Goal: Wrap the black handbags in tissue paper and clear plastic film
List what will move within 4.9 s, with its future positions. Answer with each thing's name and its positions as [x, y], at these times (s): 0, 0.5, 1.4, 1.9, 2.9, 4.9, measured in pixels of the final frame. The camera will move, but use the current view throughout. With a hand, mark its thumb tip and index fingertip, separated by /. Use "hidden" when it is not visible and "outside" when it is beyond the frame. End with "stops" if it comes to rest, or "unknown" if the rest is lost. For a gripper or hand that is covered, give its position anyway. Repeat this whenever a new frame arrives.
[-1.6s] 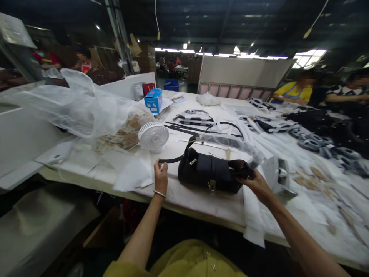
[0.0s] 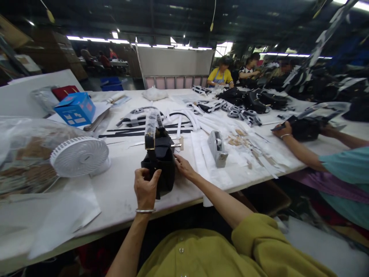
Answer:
left hand: [158, 170]/[148, 173] [159, 182]/[152, 189] [163, 185]/[164, 188] [163, 194]/[164, 193] [196, 217]/[199, 207] unknown
right hand: [174, 159]/[170, 153] [182, 166]/[182, 156] [229, 148]/[229, 146] [237, 139]/[235, 144] [244, 137]/[248, 139] [245, 143]/[243, 139]

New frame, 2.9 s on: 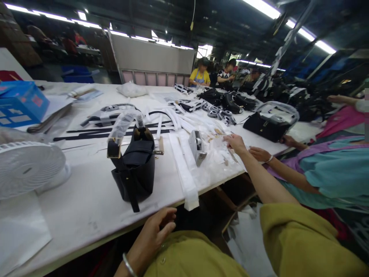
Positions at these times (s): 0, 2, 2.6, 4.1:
translucent plastic sleeve: hidden hidden [217, 159] [126, 248]
right hand: [221, 137]/[224, 139] [223, 142]/[221, 139] [215, 155]/[214, 159] [134, 207]/[140, 210]

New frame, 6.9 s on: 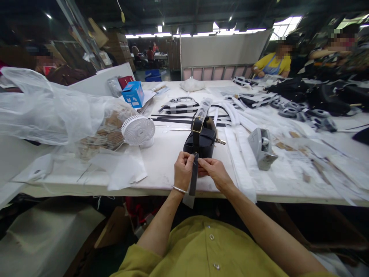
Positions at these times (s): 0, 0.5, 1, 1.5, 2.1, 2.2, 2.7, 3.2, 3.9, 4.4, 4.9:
translucent plastic sleeve: [191, 183] [189, 183] [189, 184] [187, 186] [189, 184] [194, 183] [192, 175] [191, 182] [194, 174] [194, 169] [194, 171]
left hand: [193, 154]/[191, 159] [193, 166]/[188, 172] [189, 154]/[186, 160] [192, 160]/[189, 166] [192, 164]/[194, 163] [193, 168]/[196, 159] [190, 181]/[189, 178] [182, 188]/[185, 192] [198, 158]/[197, 166] stops
right hand: [197, 159]/[196, 164] [191, 156]/[194, 164] [191, 156]/[196, 165] [191, 155]/[195, 163] [189, 155]/[195, 162] [192, 153]/[196, 160] [192, 152]/[196, 160] [192, 153]/[196, 160] [209, 149]/[208, 158] [273, 146]/[273, 153] unknown

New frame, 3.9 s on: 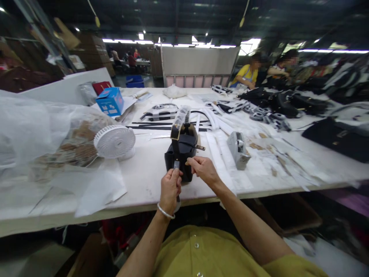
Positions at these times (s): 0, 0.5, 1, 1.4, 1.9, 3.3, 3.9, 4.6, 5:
translucent plastic sleeve: [177, 185] [182, 178] [182, 179] [176, 179] [169, 183] [167, 182] [168, 185] [173, 190] [175, 179]
piece of clear tape: hidden hidden hidden [215, 165] [176, 166] [178, 172] [174, 169] hidden hidden
left hand: [180, 167]/[180, 175] [181, 167]/[180, 173] [181, 168]/[180, 173] [179, 168]/[180, 175] [178, 171]/[179, 179] [175, 173]/[178, 180] [176, 172]/[177, 182] [180, 220]/[180, 232] [189, 236]/[194, 234]
right hand: [191, 157]/[190, 166] [247, 148]/[248, 154] unknown

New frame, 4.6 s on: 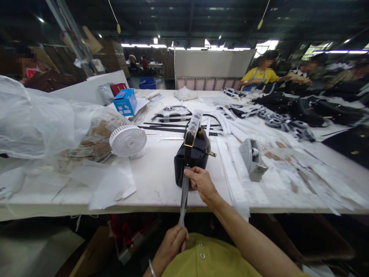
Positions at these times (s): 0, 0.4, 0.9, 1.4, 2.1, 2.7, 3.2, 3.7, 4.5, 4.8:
black handbag with gold buckle: [192, 155] [191, 158] [192, 159] [185, 153] [187, 154] [187, 152] [186, 151] [184, 154] [184, 158] [184, 158]
translucent plastic sleeve: [184, 197] [186, 185] [186, 185] hidden hidden hidden hidden hidden hidden hidden
translucent plastic sleeve: hidden hidden hidden hidden hidden hidden hidden [280, 177] [219, 207] [207, 209]
left hand: [187, 228]/[186, 240] [196, 245]/[201, 244] [208, 201]/[201, 179] [179, 161]/[174, 151] [193, 180]/[193, 179] [194, 173]/[190, 177] [191, 174]/[187, 173] [187, 188]/[182, 185] [222, 194]/[227, 197] [213, 198]/[217, 207]
right hand: [184, 170]/[190, 177] [214, 136]/[213, 129] [199, 138]/[198, 135] [202, 162]/[202, 158] [194, 182]/[199, 180] [206, 194]/[206, 193] [266, 177]/[270, 178] [278, 170]/[277, 176] [225, 223]/[223, 222] [219, 198]/[217, 198]

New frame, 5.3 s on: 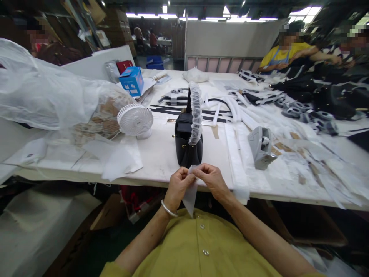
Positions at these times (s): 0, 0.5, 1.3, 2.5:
translucent plastic sleeve: [191, 191] [171, 189] [168, 194] [190, 195]
left hand: [196, 174]/[192, 177] [175, 176]/[174, 179] [174, 184]/[173, 186] [189, 174]/[184, 170]
right hand: [194, 169]/[195, 173] [185, 169]/[188, 171] [185, 168]/[187, 169] [190, 164]/[188, 165]

